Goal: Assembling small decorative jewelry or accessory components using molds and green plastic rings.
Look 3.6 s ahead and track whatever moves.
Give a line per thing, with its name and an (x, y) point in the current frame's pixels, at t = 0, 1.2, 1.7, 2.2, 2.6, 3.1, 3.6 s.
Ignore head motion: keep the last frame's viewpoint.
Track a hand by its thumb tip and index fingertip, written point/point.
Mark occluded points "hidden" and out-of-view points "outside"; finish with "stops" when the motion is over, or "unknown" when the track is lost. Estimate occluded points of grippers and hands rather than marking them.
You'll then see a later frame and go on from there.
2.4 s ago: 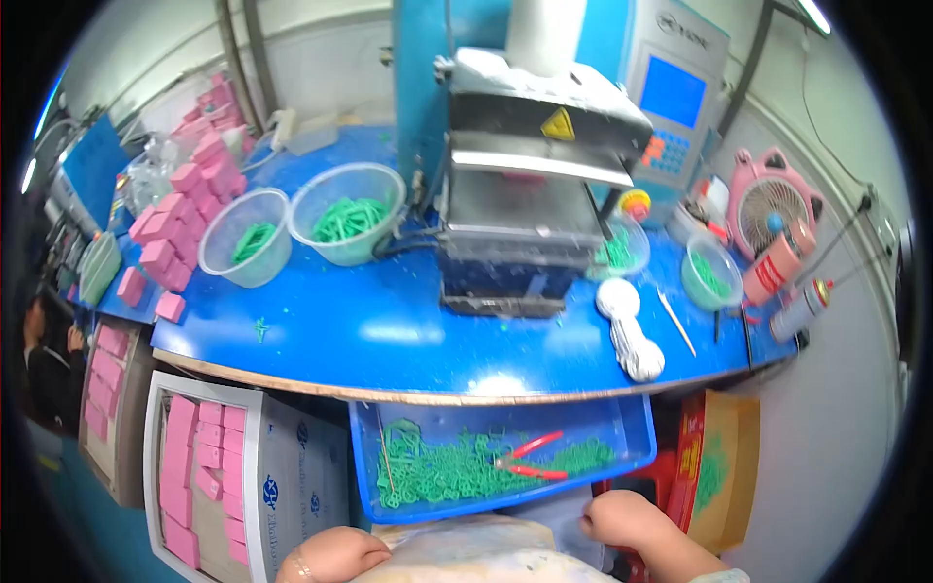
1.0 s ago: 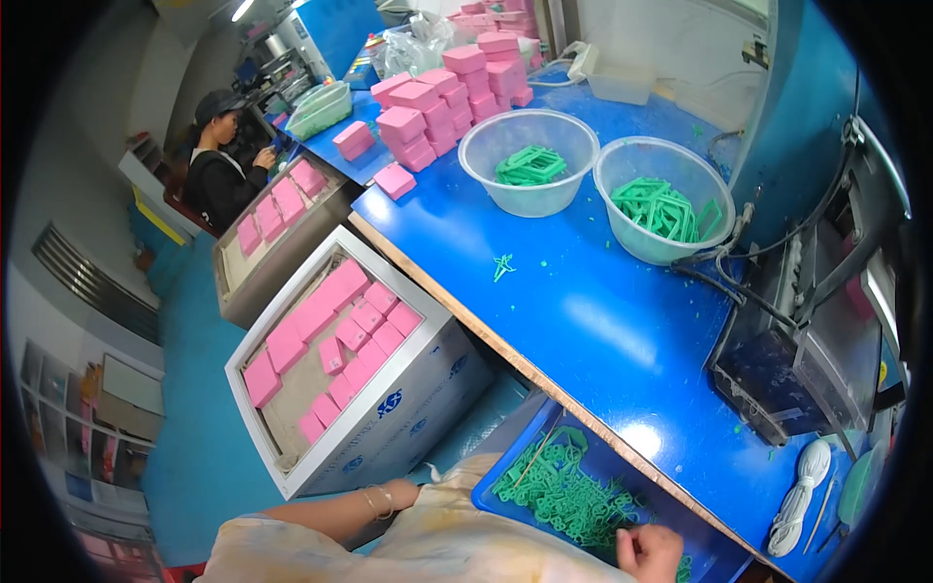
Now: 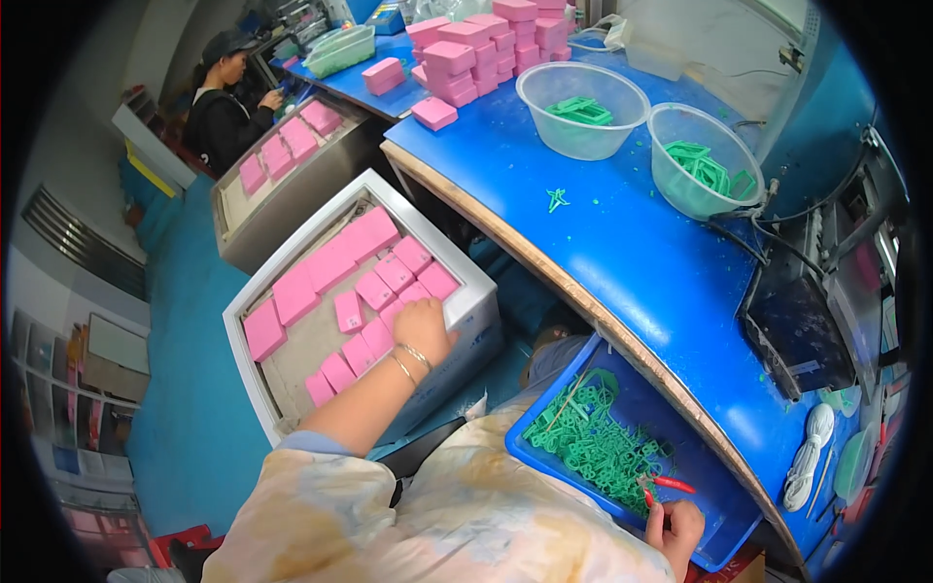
clear plastic plate: hidden (805, 339) (671, 461) (702, 382) (715, 384) (709, 384) (693, 392)
pink rubber mold block: hidden (843, 283) (694, 436) (391, 319) (313, 411) (326, 432) (364, 403)
left hand: (456, 333)/(433, 315) (479, 346)/(473, 316) (683, 477)/(730, 399) (406, 344)/(377, 294) (317, 434)/(301, 392) (329, 447)/(320, 421) (425, 306)/(412, 268)
right hand: (653, 506)/(658, 519) (842, 396)/(807, 373) (694, 527)/(669, 495) (703, 463)/(683, 460) (642, 491)/(636, 476) (631, 497)/(628, 479) (639, 504)/(637, 485)

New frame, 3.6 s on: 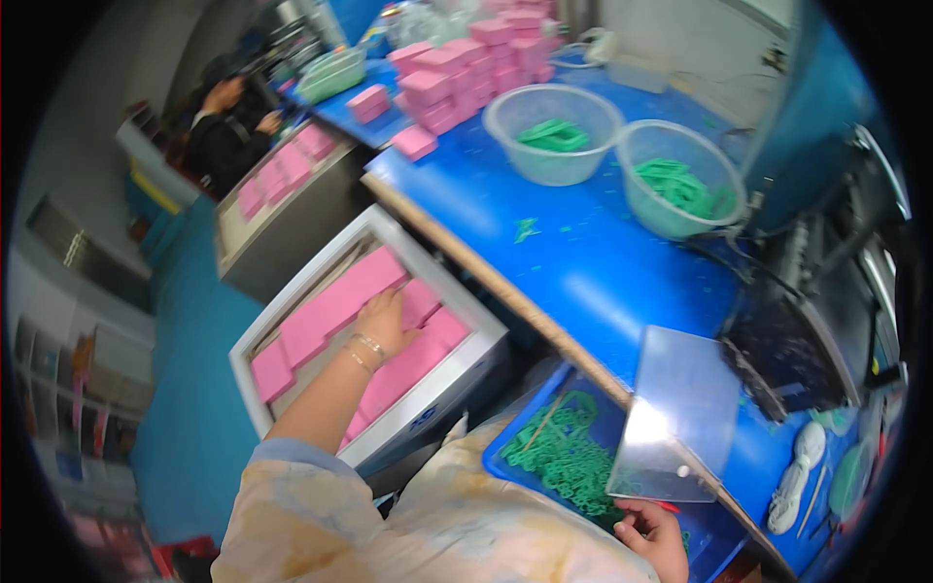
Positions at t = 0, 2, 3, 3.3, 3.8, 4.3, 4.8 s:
clear plastic plate: (676, 415) (712, 406) stops
pink rubber mold with yellow cavity: (418, 299) (401, 295) (725, 460) (721, 451) (677, 423) (664, 417) (743, 475)
yellow and pink mold insert: hidden hidden (729, 485) (757, 506) (744, 455) (740, 453) (763, 460)
left hand: (412, 332)/(399, 294) (425, 307)/(390, 276) (696, 516)/(709, 468) (696, 423)/(691, 406) (642, 460)/(688, 391) (642, 439)/(686, 402) (661, 547)/(747, 445)

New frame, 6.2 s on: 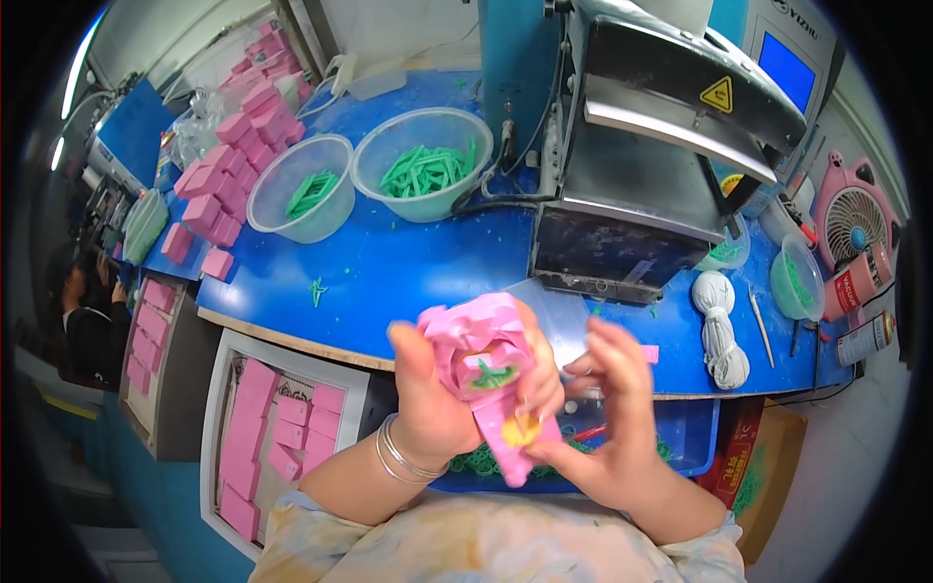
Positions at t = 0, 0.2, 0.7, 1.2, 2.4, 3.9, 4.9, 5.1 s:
pink rubber mold with yellow cavity: (488, 376) (510, 404) (504, 392) (496, 378) (506, 446) (506, 470) hidden hidden
green plastic ring: (491, 376) (500, 380) (515, 386) (517, 428) (527, 401) (517, 419) (541, 431) (540, 439)
left hand: (364, 337)/(526, 344) (437, 315)/(550, 368) (439, 306)/(524, 300) (425, 347)/(507, 330) (536, 422)/(549, 377) (534, 439)/(536, 411) (530, 439)/(549, 409) (527, 447)/(550, 415)
right hand: (528, 451)/(580, 348) (519, 456)/(531, 342) (557, 375)/(545, 362) (512, 452)/(521, 419) (582, 470)/(600, 458) (596, 454)/(593, 450) (610, 469)/(621, 450) (583, 482)/(593, 453)

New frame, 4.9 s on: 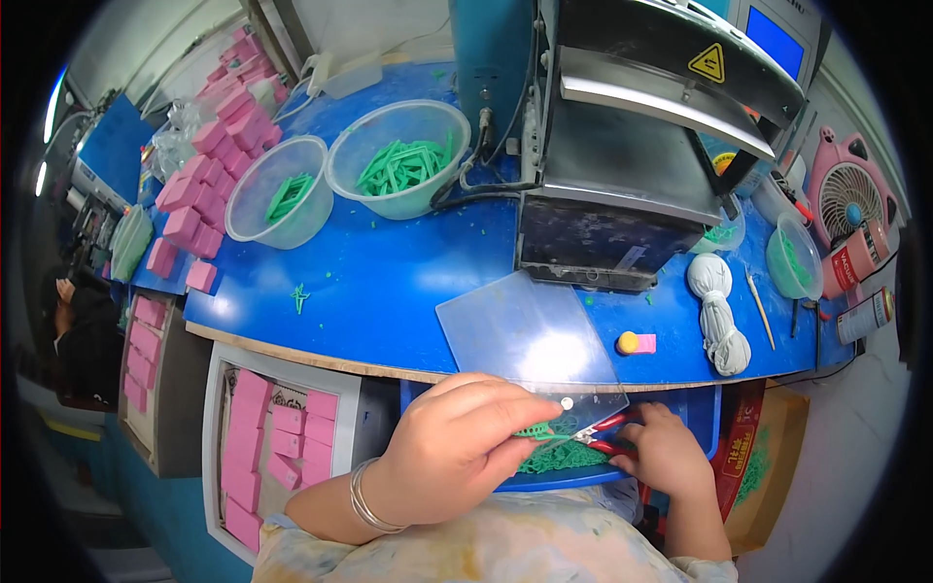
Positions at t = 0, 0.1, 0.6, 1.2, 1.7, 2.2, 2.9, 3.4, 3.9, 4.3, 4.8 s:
pink rubber mold with yellow cavity: hidden hidden (470, 497) (430, 451) (503, 448) (547, 440) (535, 495) (539, 479) (526, 468) (537, 466) (515, 450)
yellow and pink mold insert: (634, 343) (634, 343) (634, 343) (634, 343) (616, 346) (563, 436) hidden hidden hidden hidden hidden
small clear bowl of green rings: (795, 259) (795, 259) (795, 259) (780, 258) (768, 262) stops
left hand: (526, 440)/(544, 409) (524, 448)/(545, 415) (455, 536)/(495, 480) (434, 475)/(441, 414) (514, 432)/(517, 403) (519, 438)/(554, 410) (532, 495)/(534, 459) (531, 466)/(536, 441) (534, 474)/(540, 453) (540, 471)/(537, 429) (522, 438)/(507, 400)
right hand: (612, 462)/(622, 442) (584, 478)/(593, 448) (799, 292)/(797, 297) (773, 294)/(781, 282) (616, 359)/(626, 342) (604, 465)/(595, 433) (547, 435)/(553, 446) (523, 445)/(565, 439) (519, 372)/(516, 420) (548, 373)/(524, 415) (522, 450)/(523, 414)

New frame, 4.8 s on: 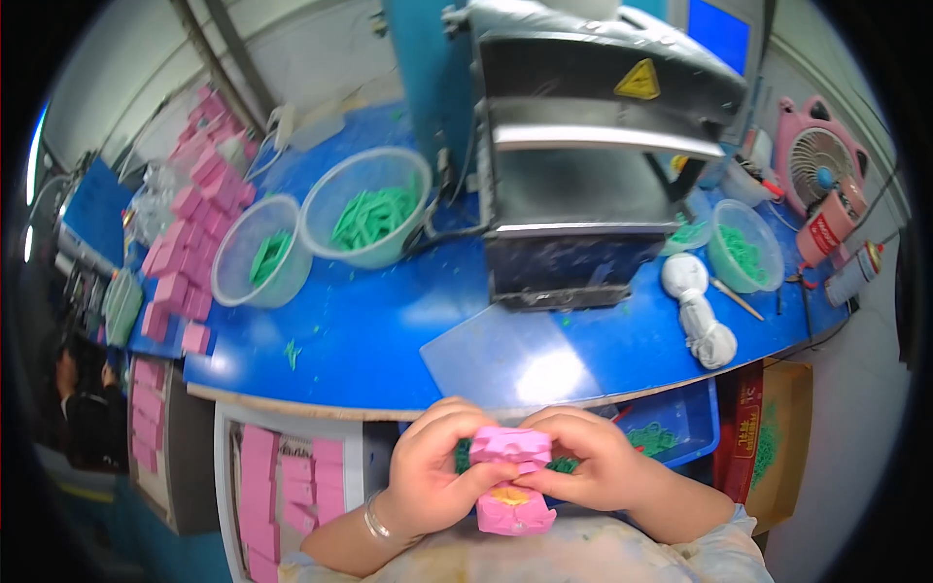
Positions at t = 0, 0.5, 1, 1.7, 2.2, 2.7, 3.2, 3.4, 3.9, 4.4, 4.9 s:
clear plastic plate: (510, 364) (510, 364) (510, 364) (510, 364) (510, 364) (510, 364) (510, 364) (531, 407) (543, 443) (603, 393) (610, 381)
pink rubber mold with yellow cavity: (512, 478) (518, 481) (519, 485) (497, 436) (511, 471) (566, 476) (493, 354) (498, 377) (522, 450) (621, 256) (649, 230)
left hand: (517, 467)/(497, 434) (518, 466)/(517, 430) (512, 485)/(511, 447) (473, 422)/(504, 401) (528, 491)/(519, 432) (541, 511)/(568, 437) (503, 396)/(482, 321) (502, 418)/(482, 343) (518, 484)/(530, 476) (471, 406)/(431, 349) (465, 444)/(448, 395)
right hand: (519, 477)/(515, 444) (531, 462)/(530, 437) (520, 483)/(522, 447) (525, 492)/(540, 448) (527, 468)/(553, 427) (566, 394)/(538, 464) (624, 416)/(632, 417) (597, 419)/(566, 421) (554, 495)/(530, 489) (721, 458)/(621, 396) (735, 440)/(645, 369)

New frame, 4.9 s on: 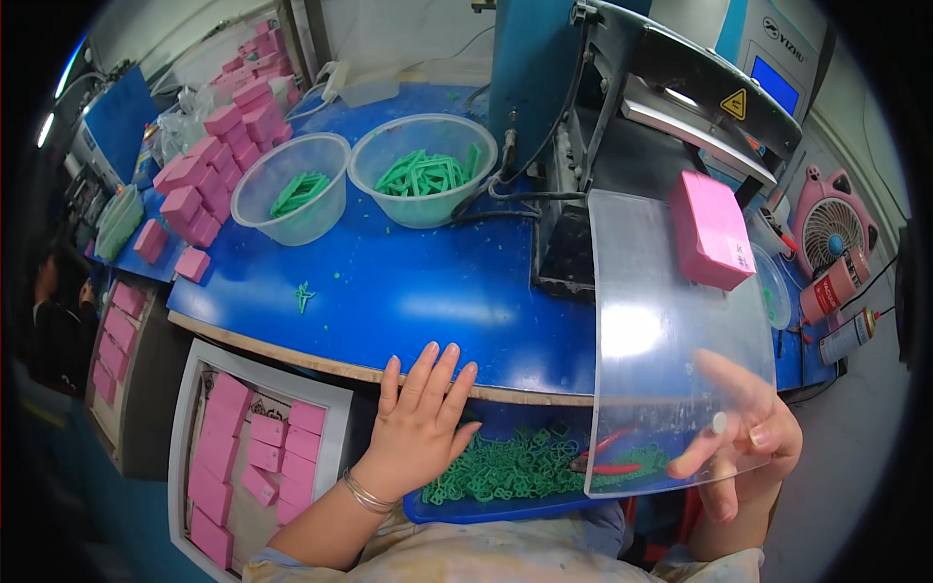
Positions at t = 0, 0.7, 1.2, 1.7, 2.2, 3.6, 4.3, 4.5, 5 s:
clear plastic plate: (679, 347) (674, 339) (632, 429) (625, 436) (592, 467) hidden hidden hidden hidden
pink rubber mold with yellow cavity: (710, 230) (669, 175) (676, 294) (654, 443) (596, 488) hidden hidden hidden hidden
pink rubber mold with hole: (268, 430) (268, 430) (268, 430) (268, 430) (268, 430) (231, 391) (357, 428) (473, 426) (519, 465)
left hand: (469, 428)/(469, 369) (468, 409)/(456, 348) (706, 224)/(665, 169) (620, 496)/(652, 430) (576, 516)/(598, 508) (233, 395)/(215, 375) (345, 426)/(331, 395) (480, 459)/(463, 397) (543, 530)/(530, 467)
right hand: (762, 433)/(686, 361) (728, 444)/(670, 369) (655, 500)/(610, 438) (575, 527)/(548, 499) (557, 530)/(536, 514) (761, 256)/(736, 236) (723, 241)/(697, 250) (497, 476)/(508, 419) (519, 479)/(533, 467)

